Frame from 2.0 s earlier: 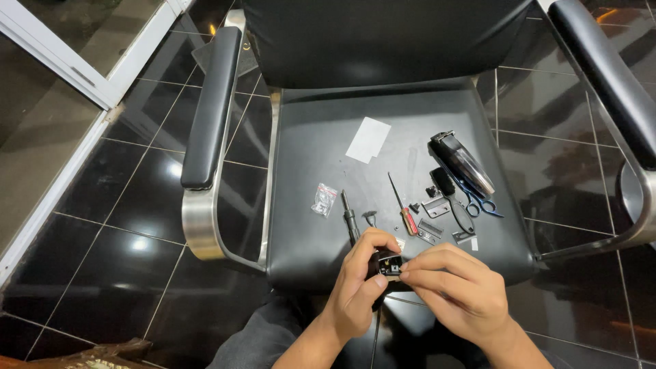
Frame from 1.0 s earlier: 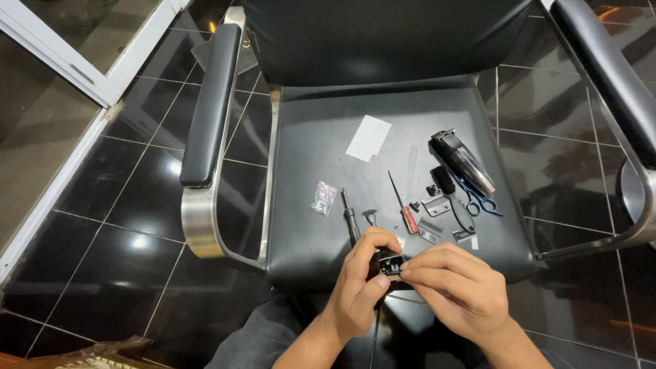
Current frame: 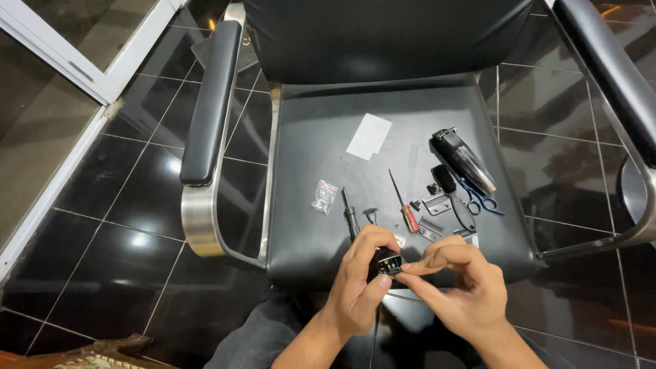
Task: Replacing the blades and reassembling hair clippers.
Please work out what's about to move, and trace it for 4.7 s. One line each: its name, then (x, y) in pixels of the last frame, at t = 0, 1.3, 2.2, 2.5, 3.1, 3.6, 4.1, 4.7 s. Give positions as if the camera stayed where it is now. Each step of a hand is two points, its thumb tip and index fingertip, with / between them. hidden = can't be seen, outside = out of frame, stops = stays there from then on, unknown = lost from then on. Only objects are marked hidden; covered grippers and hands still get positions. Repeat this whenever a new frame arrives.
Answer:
black hair clipper body: (384, 273) (385, 272) (387, 296) (384, 296) (363, 286) (376, 292) (389, 299) (390, 296)
left hand: (389, 279)/(393, 249) (384, 261)/(395, 247) (384, 242)/(406, 248) (382, 241)/(401, 245) (350, 229)/(371, 231) (371, 238)/(388, 242) (375, 241)/(404, 250) (386, 248)/(405, 250)
right hand: (404, 277)/(432, 259) (404, 268)/(419, 246) (405, 246)/(408, 243) (405, 245)/(406, 241) (397, 246)/(400, 232) (422, 238)/(421, 232) (410, 252)/(405, 248) (410, 248)/(411, 240)

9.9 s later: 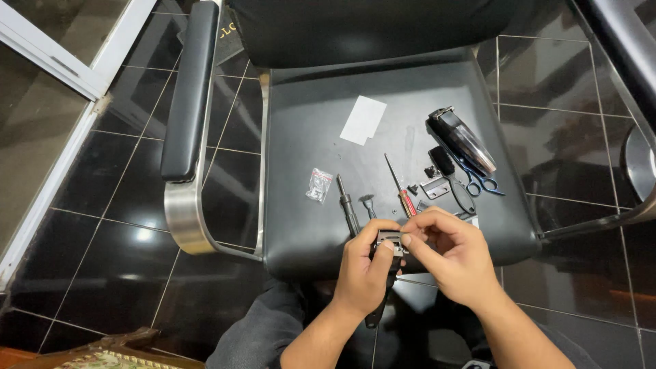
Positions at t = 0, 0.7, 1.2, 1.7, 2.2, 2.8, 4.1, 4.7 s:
black hair clipper body: (387, 277) (387, 275) (389, 268) (388, 269) (386, 267) (387, 267) (396, 297) (399, 304)
small silver cutter blade: (391, 237) (441, 209) hidden hidden hidden hidden hidden hidden
left hand: (392, 239)/(401, 234) (381, 242)/(405, 231) (388, 264)/(402, 239) (388, 271)/(401, 245) (391, 271)/(401, 247) (389, 262)/(402, 247) (399, 303)/(407, 269) (407, 315)/(409, 279)
right hand: (407, 241)/(406, 234) (457, 205)/(454, 201) (437, 251)/(436, 251) (407, 272)/(403, 254) (404, 268)/(404, 254) (406, 262)/(405, 252) (409, 299)/(417, 283) (410, 309)/(435, 278)

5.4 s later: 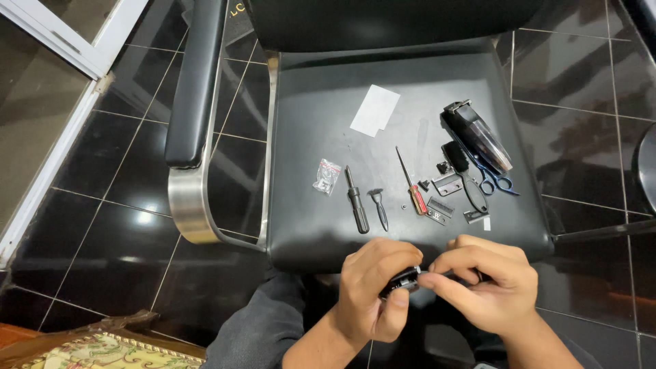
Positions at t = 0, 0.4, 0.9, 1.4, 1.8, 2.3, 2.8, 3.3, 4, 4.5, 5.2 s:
black hair clipper body: (400, 284) (400, 274) (402, 270) (403, 271) (403, 273) (396, 275) (392, 279) (392, 280) (395, 284) stops
small silver cutter blade: hidden hidden hidden hidden hidden hidden (449, 252) (439, 265) (402, 233) stops
left hand: (410, 287)/(414, 257) (406, 270)/(412, 247) (400, 253)/(412, 242) (397, 255)/(416, 245) (396, 262)/(418, 245) (397, 233)/(412, 234) (386, 226)/(406, 229) (382, 224)/(407, 227) (384, 227)/(411, 229) (386, 230)/(414, 230) (386, 233)/(415, 228)
right hand: (423, 275)/(438, 269) (419, 265)/(431, 264) (417, 256)/(426, 259) (419, 259)/(434, 251) (420, 257)/(434, 250) (436, 234)/(435, 248) (441, 257)/(427, 241) (440, 259)/(430, 244) (417, 235)/(414, 224) stops

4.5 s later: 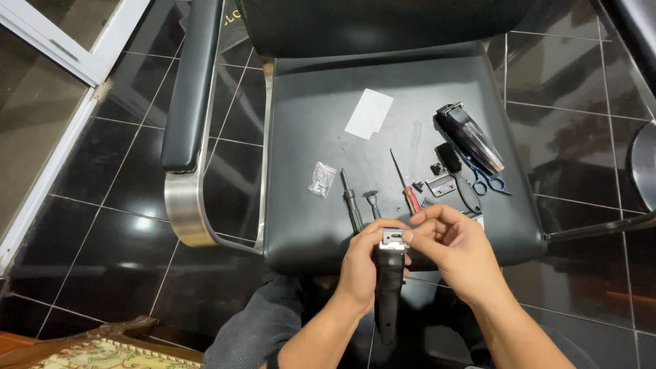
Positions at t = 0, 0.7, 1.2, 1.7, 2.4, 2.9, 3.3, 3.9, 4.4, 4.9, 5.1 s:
black hair clipper body: (390, 285) (389, 285) (388, 282) (389, 280) (388, 278) (389, 276) (389, 271) (386, 268) (388, 270) stops
left hand: (379, 231)/(406, 230) (379, 234)/(408, 229) (378, 233)/(409, 233) (384, 233)/(405, 234) (386, 236)/(403, 237) (386, 238)/(401, 236) (387, 238)/(400, 232) (390, 243)/(400, 231) (392, 239)/(403, 233) (377, 242)/(406, 234) (376, 242)/(406, 234)
right hand: (409, 236)/(412, 223) (407, 233)/(409, 224) (405, 235)/(412, 225) (407, 233)/(407, 226) (409, 234)/(407, 231) (405, 236)/(408, 229) (407, 237)/(406, 233) (409, 241)/(405, 236) (406, 240)/(404, 238) (409, 241)/(408, 237) (409, 241)/(409, 238)

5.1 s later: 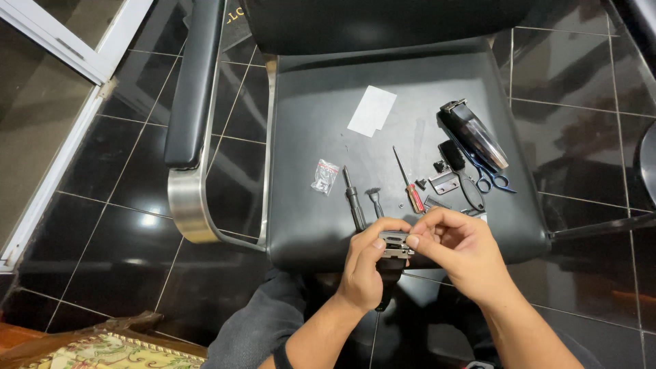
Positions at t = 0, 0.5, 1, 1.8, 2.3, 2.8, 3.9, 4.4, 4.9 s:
black hair clipper body: (390, 273) (390, 273) (391, 274) (392, 274) (393, 274) (339, 246) (375, 269) (375, 269) (386, 270)
small silver cutter blade: (395, 238) (396, 237) (396, 237) (398, 236) (395, 234) (326, 197) (375, 220) (374, 220) (391, 229)
large dark steel clipper blade: (434, 203) (434, 203) (434, 203) (434, 203) (434, 203) (434, 203) (439, 205) (438, 193) (421, 230)
left hand: (380, 240)/(409, 233) (385, 241)/(409, 232) (384, 242)/(409, 232) (390, 239)/(406, 229) (396, 232)/(406, 230) (325, 197)/(344, 194) (372, 219)/(390, 223) (372, 219)/(389, 223) (391, 228)/(402, 226)
right hand: (413, 239)/(413, 236) (415, 236)/(417, 235) (413, 238)/(415, 235) (409, 238)/(412, 231) (408, 235)/(408, 230) (435, 207)/(434, 200) (443, 214)/(454, 201) (447, 203)/(457, 195) (431, 228)/(432, 212)

